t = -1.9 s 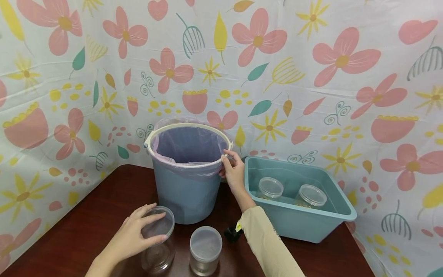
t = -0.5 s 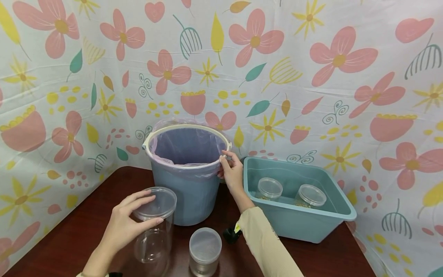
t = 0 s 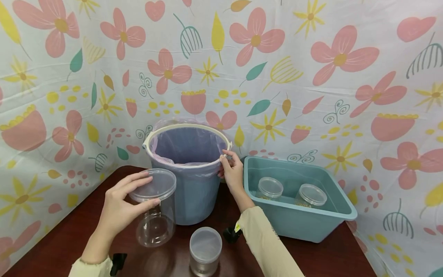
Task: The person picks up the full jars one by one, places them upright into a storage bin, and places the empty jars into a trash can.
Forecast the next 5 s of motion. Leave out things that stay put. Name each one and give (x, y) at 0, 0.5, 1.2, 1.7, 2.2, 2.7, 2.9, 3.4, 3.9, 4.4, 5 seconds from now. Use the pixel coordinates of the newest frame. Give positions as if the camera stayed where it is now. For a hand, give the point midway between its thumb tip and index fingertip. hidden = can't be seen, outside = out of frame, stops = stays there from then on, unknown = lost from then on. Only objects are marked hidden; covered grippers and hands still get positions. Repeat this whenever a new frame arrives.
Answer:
tall clear plastic jar with lid: (154, 208) (148, 180) (146, 142) (163, 125) (178, 134) (181, 145) (181, 149) hidden hidden hidden hidden
left hand: (162, 191) (150, 158) (143, 114) (157, 107) (177, 123) (186, 141) (187, 146) (187, 153) (186, 158) (187, 168) (197, 191)

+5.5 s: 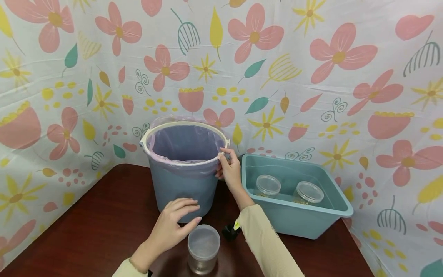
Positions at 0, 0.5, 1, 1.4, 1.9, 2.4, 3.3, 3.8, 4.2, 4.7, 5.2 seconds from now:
short clear jar with frosted lid: (204, 249) (204, 249) (204, 249) (204, 249) (203, 250) (204, 251) (203, 243) (198, 228) (196, 212) (192, 196) (180, 166)
left hand: (209, 213) (212, 228) (215, 235) (215, 241) (216, 245) (216, 248) (216, 240) (212, 225) (208, 209) (204, 192) (187, 163)

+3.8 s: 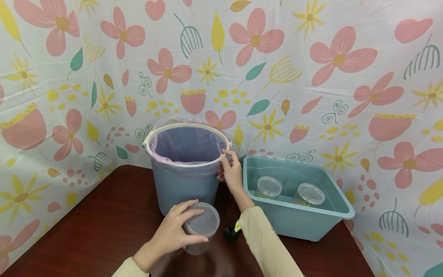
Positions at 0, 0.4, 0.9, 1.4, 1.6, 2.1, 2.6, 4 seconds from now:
short clear jar with frosted lid: (200, 228) (197, 212) (194, 195) (182, 166) (178, 155) (181, 138) (182, 146) hidden
left hand: (213, 226) (210, 210) (206, 192) (190, 163) (186, 152) (187, 137) (190, 147) (189, 155)

